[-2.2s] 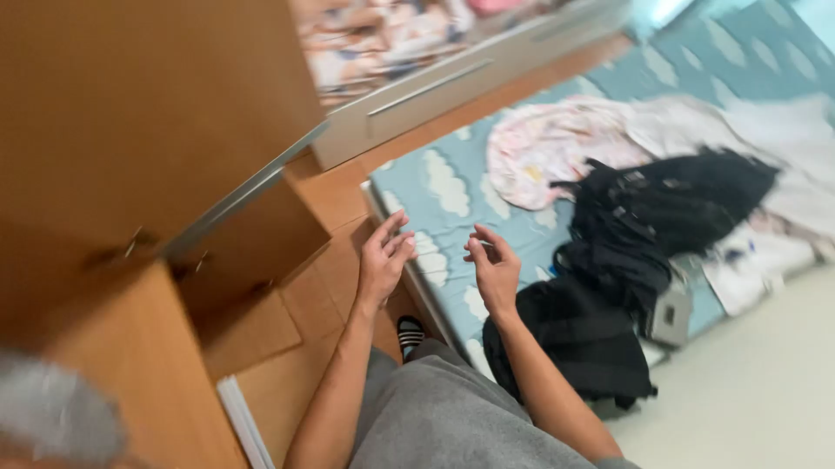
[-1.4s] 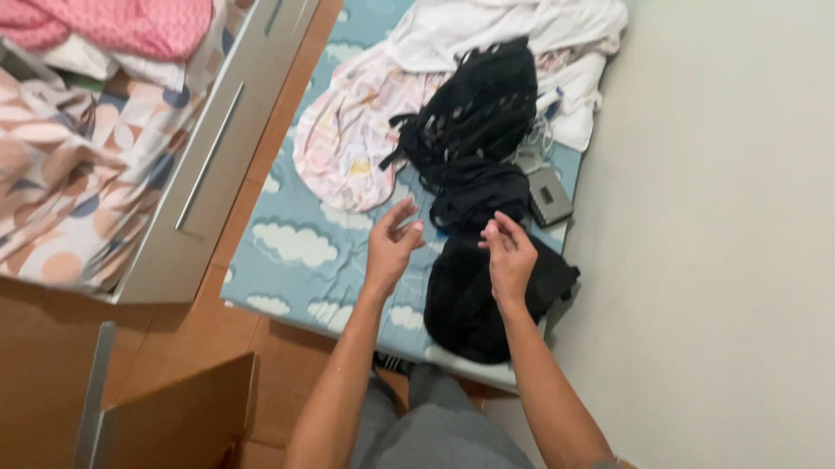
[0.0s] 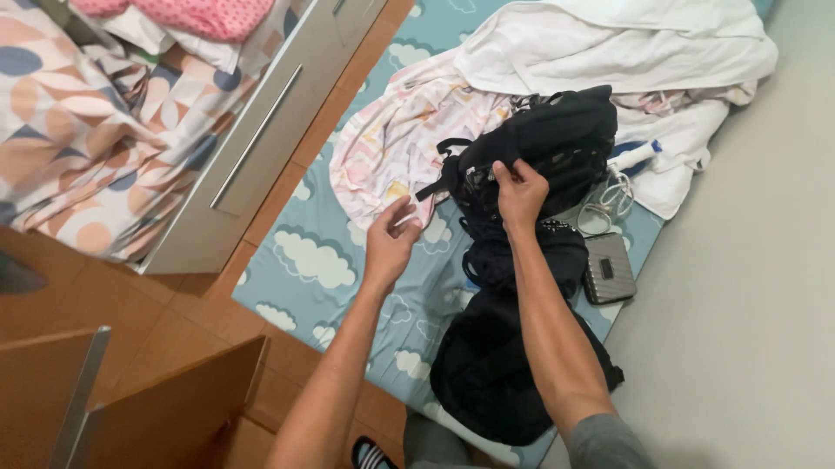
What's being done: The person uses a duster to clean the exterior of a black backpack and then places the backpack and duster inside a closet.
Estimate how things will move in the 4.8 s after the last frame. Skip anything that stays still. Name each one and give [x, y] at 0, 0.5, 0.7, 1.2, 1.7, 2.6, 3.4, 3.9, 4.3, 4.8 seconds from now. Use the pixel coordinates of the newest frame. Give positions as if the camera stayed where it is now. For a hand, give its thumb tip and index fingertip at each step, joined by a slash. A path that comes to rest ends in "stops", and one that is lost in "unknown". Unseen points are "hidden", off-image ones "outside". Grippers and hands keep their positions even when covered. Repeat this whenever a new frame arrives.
black backpack with patterned front: [535, 154] [332, 234] [280, 295] [270, 294] [264, 280] [230, 316] outside outside outside outside
left hand: [417, 222]/[408, 197] [326, 297]/[308, 269] [305, 332]/[297, 323] [238, 320]/[244, 318] [267, 271]/[257, 271] [186, 360]/[195, 373] outside outside outside outside
right hand: [498, 162]/[508, 176] [373, 272]/[379, 268] [336, 331]/[332, 319] [307, 290]/[310, 275] [295, 279]/[291, 266] [256, 297]/[266, 273] outside outside outside outside

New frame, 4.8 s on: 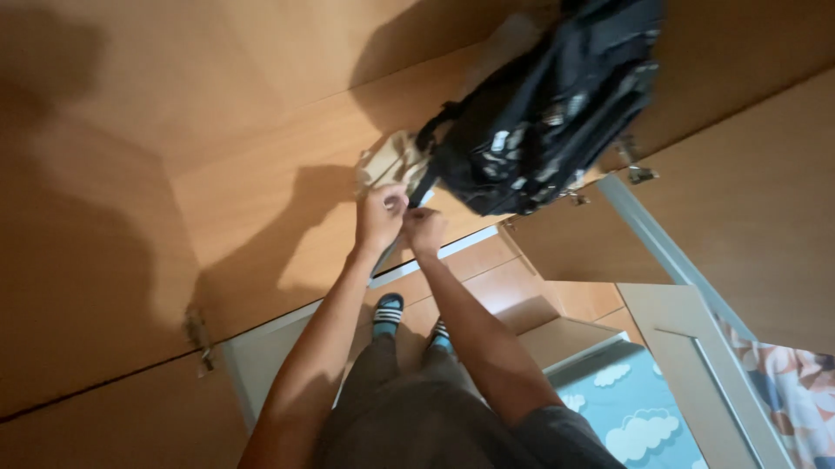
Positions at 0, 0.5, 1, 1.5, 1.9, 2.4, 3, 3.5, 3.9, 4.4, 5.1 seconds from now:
black backpack with patterned front: [555, 115] [555, 115] [555, 115] [555, 115] [555, 115] [555, 115] [548, 125] [471, 105] [491, 96] [487, 98] [513, 107]
fluffy grey duster: [489, 72] [486, 66] [459, 86] [464, 104] [365, 81] [374, 82] [642, 129] [517, 112] [570, 129] [637, 133] [547, 126]
left hand: [405, 197]/[404, 185] [400, 217]/[398, 203] [408, 192]/[413, 181] [434, 194]/[437, 185] [437, 217]/[436, 211] [427, 224]/[424, 211] [507, 110]/[538, 76] [424, 70]/[429, 31] [524, 101]/[536, 70] [534, 92]/[554, 47] [522, 149]/[529, 109]
right hand: [405, 207]/[411, 210] [420, 208]/[423, 203] [411, 210]/[413, 198] [479, 276]/[482, 263] [458, 288]/[455, 275] [498, 308]/[483, 293] [595, 296]/[604, 277] [546, 310]/[547, 299] [551, 318]/[547, 309] [578, 318]/[566, 309] [541, 314]/[530, 310]

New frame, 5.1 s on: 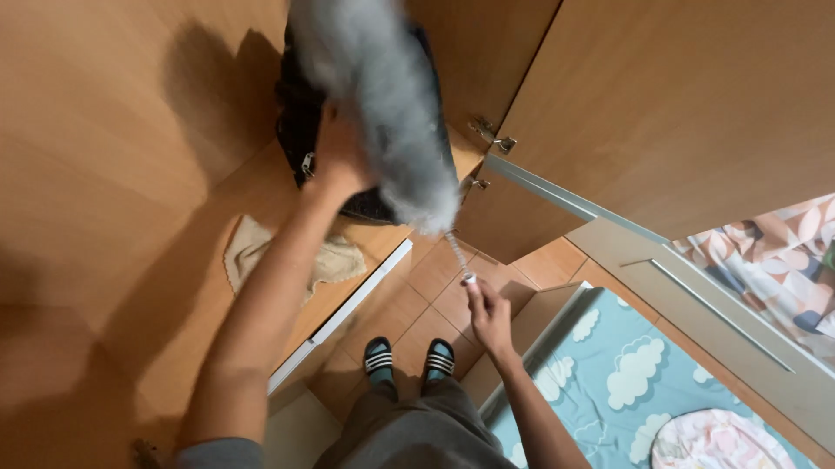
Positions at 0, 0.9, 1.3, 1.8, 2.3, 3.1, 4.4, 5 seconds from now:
black backpack with patterned front: [355, 120] [346, 120] [346, 113] [339, 115] [334, 117] [320, 116] [350, 121] [359, 115]
fluffy grey duster: [391, 124] [382, 116] [409, 138] [396, 141] [358, 106] [430, 153] [388, 127] [441, 161]
left hand: [382, 151]/[371, 115] [389, 155]/[373, 128] [377, 160]/[369, 154] [371, 168]/[372, 148] [378, 164]/[373, 149] [371, 147]/[365, 141] [328, 87]/[329, 45] [352, 69]/[330, 30]
right hand: [474, 286]/[466, 286] [484, 249]/[486, 258] [511, 246]/[512, 248] [501, 257]/[499, 260] [474, 241]/[474, 241] [477, 288]/[470, 288] [447, 263]/[443, 266] [468, 282]/[467, 298]

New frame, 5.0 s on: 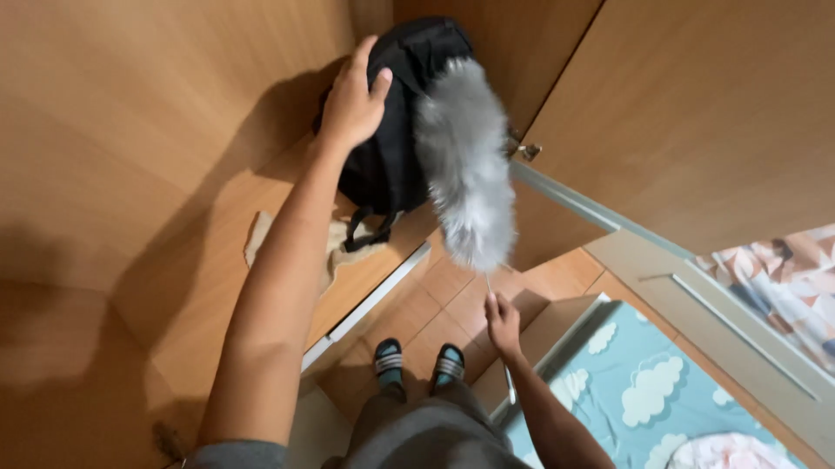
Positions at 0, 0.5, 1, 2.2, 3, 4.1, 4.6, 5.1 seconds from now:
black backpack with patterned front: [394, 120] [394, 144] [381, 148] [363, 167] [363, 140] [386, 144] [387, 129] [392, 134]
fluffy grey duster: [467, 169] [491, 124] [420, 142] [409, 151] [418, 140] [395, 91] [413, 53] [440, 64]
left hand: [389, 74]/[370, 35] [411, 99]/[413, 85] [351, 93]/[358, 55] [346, 117]/[306, 69] [382, 149]/[336, 117] [391, 168]/[375, 150] [398, 178]/[379, 132] [401, 176]/[390, 161]
right hand: [488, 291]/[485, 308] [495, 251]/[487, 266] [486, 275]/[482, 287] [459, 275]/[460, 296] [449, 261]/[445, 273] [436, 203]/[434, 239] [446, 176]/[446, 198] [439, 197]/[431, 216]

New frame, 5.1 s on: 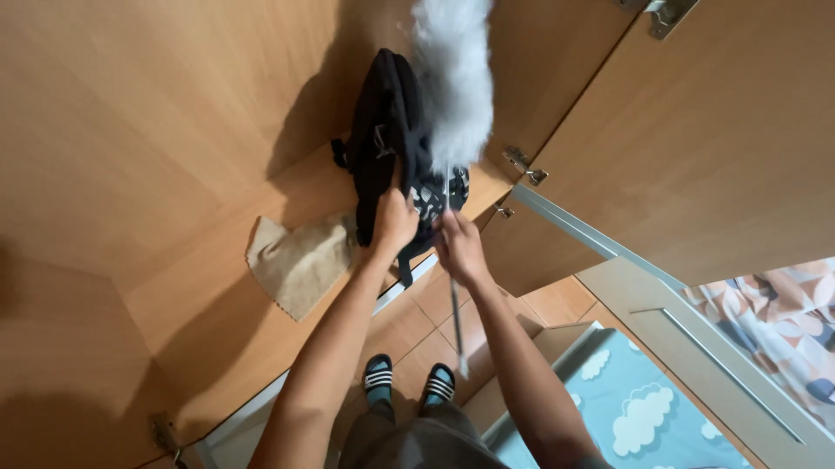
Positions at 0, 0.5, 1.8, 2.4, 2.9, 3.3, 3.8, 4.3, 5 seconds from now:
black backpack with patterned front: [404, 154] [389, 155] [386, 145] [423, 145] [418, 136] [411, 136] [397, 141] [395, 137] [386, 174]
fluffy grey duster: [457, 91] [467, 159] [479, 135] [395, 113] [451, 133] [499, 204] [508, 206] [485, 232] [450, 149]
left hand: [411, 195]/[401, 180] [384, 195]/[379, 210] [413, 131]/[426, 117] [422, 177]/[413, 144] [450, 191]/[448, 151] [435, 180]/[436, 169] [442, 211]/[431, 210] [460, 156]/[423, 151] [404, 132]/[376, 149]
right hand: [448, 217]/[439, 236] [480, 287]/[476, 310] [496, 292]/[490, 316] [486, 238]/[487, 262] [514, 252]/[518, 271] [536, 320]/[529, 331] [519, 312]/[513, 337] [499, 325]/[497, 347] [493, 282]/[494, 312]

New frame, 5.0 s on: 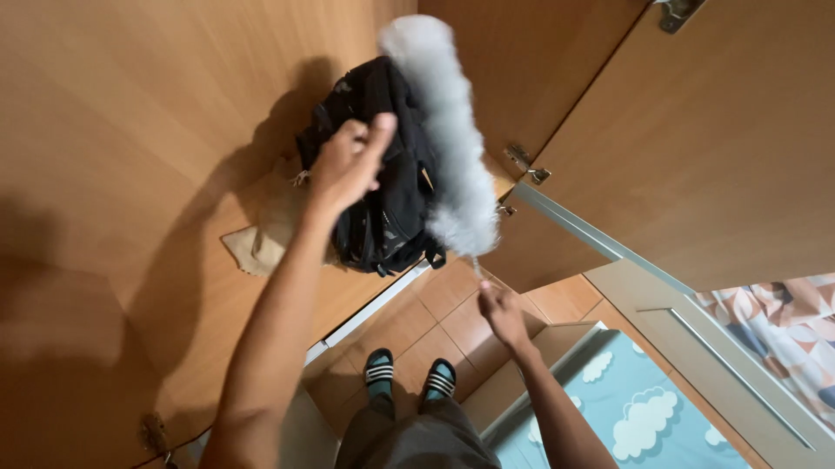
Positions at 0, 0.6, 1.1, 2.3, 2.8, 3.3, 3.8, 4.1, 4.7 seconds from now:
black backpack with patterned front: [374, 169] [378, 174] [371, 166] [363, 164] [367, 143] [373, 135] [354, 138] [366, 119] [362, 117]
fluffy grey duster: [446, 143] [486, 119] [399, 120] [407, 129] [439, 198] [436, 141] [374, 98] [452, 170] [424, 146]
left hand: [392, 127]/[366, 143] [389, 136]/[389, 87] [397, 143]/[405, 98] [346, 125]/[356, 105] [357, 136]/[315, 107] [361, 147]/[352, 143] [386, 156]/[378, 117] [399, 133]/[382, 111] [393, 135]/[391, 117]
right hand: [488, 280]/[488, 310] [493, 266]/[486, 296] [484, 257]/[487, 288] [454, 267]/[456, 298] [470, 301]/[472, 324] [466, 271]/[468, 299] [437, 237]/[439, 268] [453, 279]/[447, 310] [428, 269]/[425, 295]

